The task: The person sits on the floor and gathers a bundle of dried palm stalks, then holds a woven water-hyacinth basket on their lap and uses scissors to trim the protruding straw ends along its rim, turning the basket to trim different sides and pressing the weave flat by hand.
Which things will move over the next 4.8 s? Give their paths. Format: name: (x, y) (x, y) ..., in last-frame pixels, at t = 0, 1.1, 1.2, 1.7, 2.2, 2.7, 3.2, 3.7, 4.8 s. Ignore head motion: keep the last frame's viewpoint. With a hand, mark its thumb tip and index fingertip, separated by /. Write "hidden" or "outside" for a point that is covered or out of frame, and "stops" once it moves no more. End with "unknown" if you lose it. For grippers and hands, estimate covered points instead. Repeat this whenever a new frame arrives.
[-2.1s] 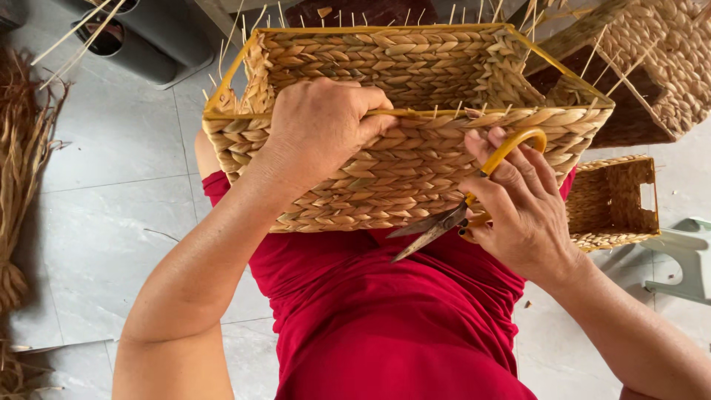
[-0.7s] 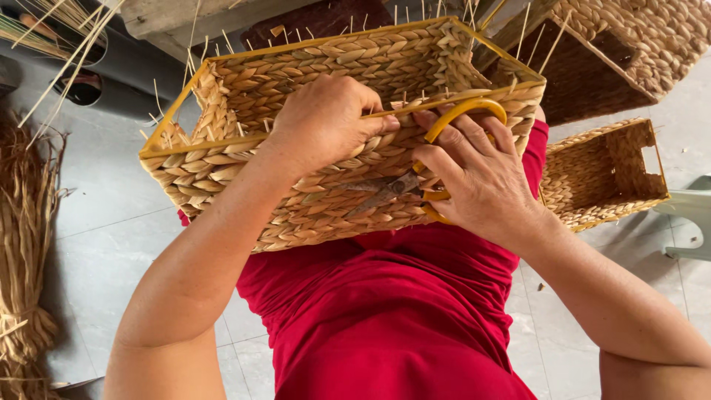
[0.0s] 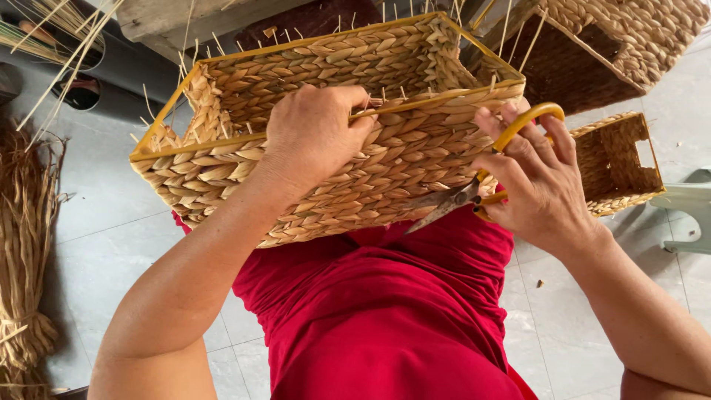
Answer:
large woven basket with yellow rim: (339, 133) (332, 133) (333, 134) (329, 135) (338, 145) (347, 136) (355, 130) (345, 125) (328, 135)
yellow-handled scissors: (475, 187) (465, 161) (461, 151) (438, 172) (490, 193) (470, 186) (471, 186) (468, 185) (477, 188)
left hand: (375, 120)/(369, 110) (367, 107)/(370, 107) (371, 104)/(372, 105) (413, 94)/(426, 86) (436, 114)/(445, 103) (398, 102)/(398, 88) (384, 103)/(386, 94) (413, 98)/(406, 100) (378, 110)/(379, 102)
right hand: (484, 190)/(479, 162) (478, 168)/(477, 138) (475, 162)/(474, 131) (448, 173)/(445, 146) (478, 204)/(501, 174) (440, 184)/(478, 170) (441, 183)/(482, 171) (441, 179)/(481, 168) (447, 178)/(488, 167)

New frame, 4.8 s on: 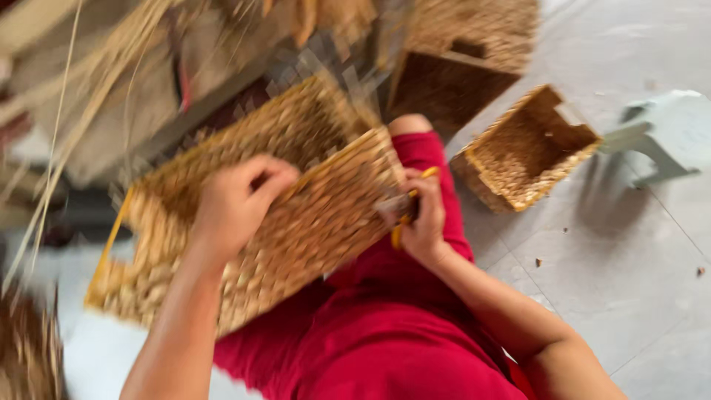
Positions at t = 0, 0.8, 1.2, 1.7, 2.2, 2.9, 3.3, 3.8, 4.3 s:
large woven basket with yellow rim: (256, 211) (267, 213) (257, 221) (254, 221) (252, 231) (226, 259) (225, 260) (242, 219) (238, 166)
yellow-handled scissors: (408, 206) (427, 195) (433, 191) (377, 179) (436, 166) (457, 199) (450, 203) (378, 140) (337, 103)
left hand: (284, 178)/(286, 171) (276, 181)/(262, 168) (311, 183)/(302, 189) (297, 193)/(289, 193) (284, 205)/(284, 206) (207, 387)/(178, 369) outside outside (119, 294)/(6, 317)
right hand: (382, 206)/(407, 186) (401, 199)/(426, 176) (414, 213)/(435, 172) (369, 203)/(377, 165) (424, 192)/(436, 158) (438, 213)/(454, 186) (432, 222)/(437, 190) (376, 155)/(369, 129) (325, 73)/(334, 79)

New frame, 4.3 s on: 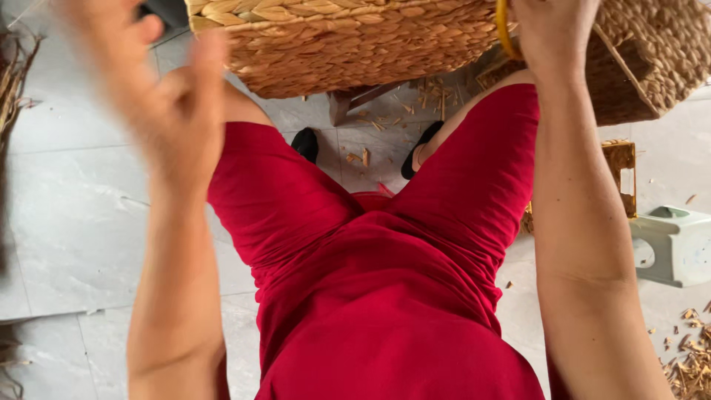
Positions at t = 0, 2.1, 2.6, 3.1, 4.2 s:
large woven basket with yellow rim: (355, 22) outside (326, 26) (427, 67) (392, 127)
yellow-handled scissors: (505, 22) (526, 16) outside (658, 133) (539, 128)
right hand: outside outside outside (621, 150)/(633, 66) (506, 190)/(536, 78)

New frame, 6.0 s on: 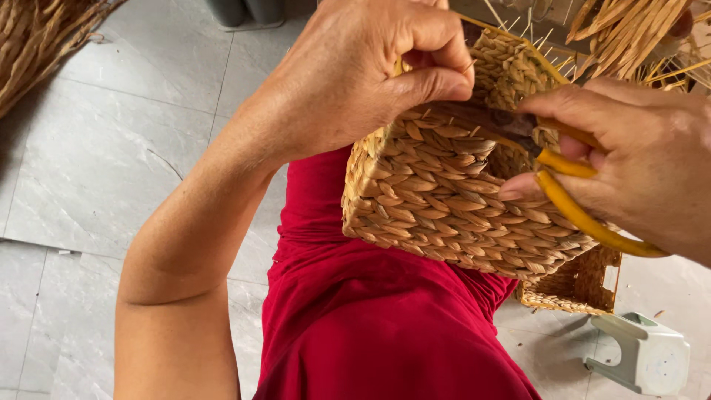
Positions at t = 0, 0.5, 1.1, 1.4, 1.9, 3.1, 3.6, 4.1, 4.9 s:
large woven basket with yellow rim: (472, 153) (482, 148) (495, 146) (503, 146) (497, 143) (496, 149) (497, 145) (486, 154) (483, 149)
yellow-handled scissors: (541, 150) (551, 202) (457, 207) (448, 198) (458, 206) (548, 261) (553, 266) (663, 299) (646, 266)
left hand: (472, 88)/(461, 75) (379, 52)/(383, 25) (422, 131)/(403, 119) (426, 145)/(404, 119) (432, 142)/(438, 118) (431, 121)/(429, 118) (460, 114)/(455, 120) (478, 151)/(478, 135) (617, 201)/(608, 184)
right hand: (508, 188)/(526, 112) (506, 213)/(545, 145) (462, 202)/(443, 187) (455, 198)/(430, 181) (450, 234)/(447, 190) (507, 273)/(553, 230) (514, 278)/(557, 236) (616, 311)/(679, 263) (608, 293)/(669, 235)

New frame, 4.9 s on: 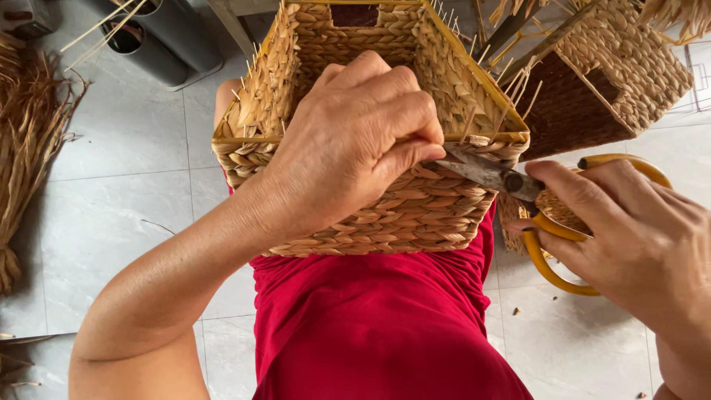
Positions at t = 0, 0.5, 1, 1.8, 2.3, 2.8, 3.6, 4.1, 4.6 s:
yellow-handled scissors: (533, 198) (523, 189) (614, 180) (571, 160) (567, 168) (584, 211) (487, 217) (478, 208) (527, 230)
right hand: (513, 234)/(540, 162) (525, 226)/(526, 163) (573, 232)/(590, 161) (550, 211)/(562, 128) (540, 213)/(541, 140) (537, 223)/(564, 167) (486, 216)/(459, 209) (470, 215)/(466, 196) (481, 243)/(524, 200)

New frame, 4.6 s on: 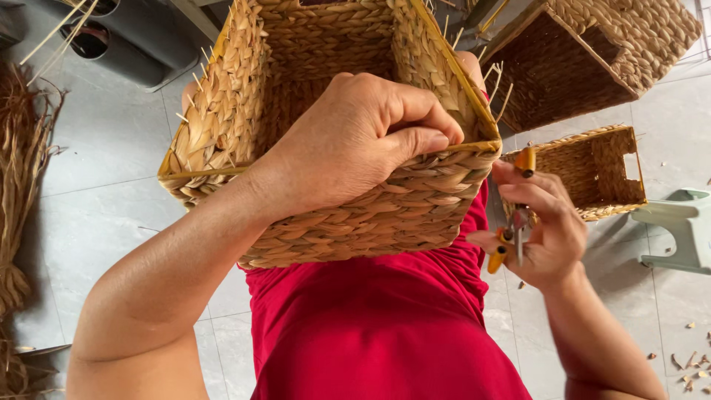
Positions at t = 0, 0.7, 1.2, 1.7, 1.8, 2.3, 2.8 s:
large woven basket with yellow rim: (333, 133) (348, 116) (313, 78) (305, 99) (305, 99) (347, 79) (352, 81)
yellow-handled scissors: (517, 220) (504, 138) (480, 100) (572, 163) (581, 239) (505, 219) (494, 213)
left hand: (449, 138)/(463, 122) (306, 71)/(297, 80) unknown
right hand: (470, 236)/(512, 189) (483, 159)/(495, 114) (460, 122)/(465, 75) (555, 219)/(539, 142) (536, 274)/(519, 189) (486, 273)/(478, 197) (479, 265)/(473, 191)

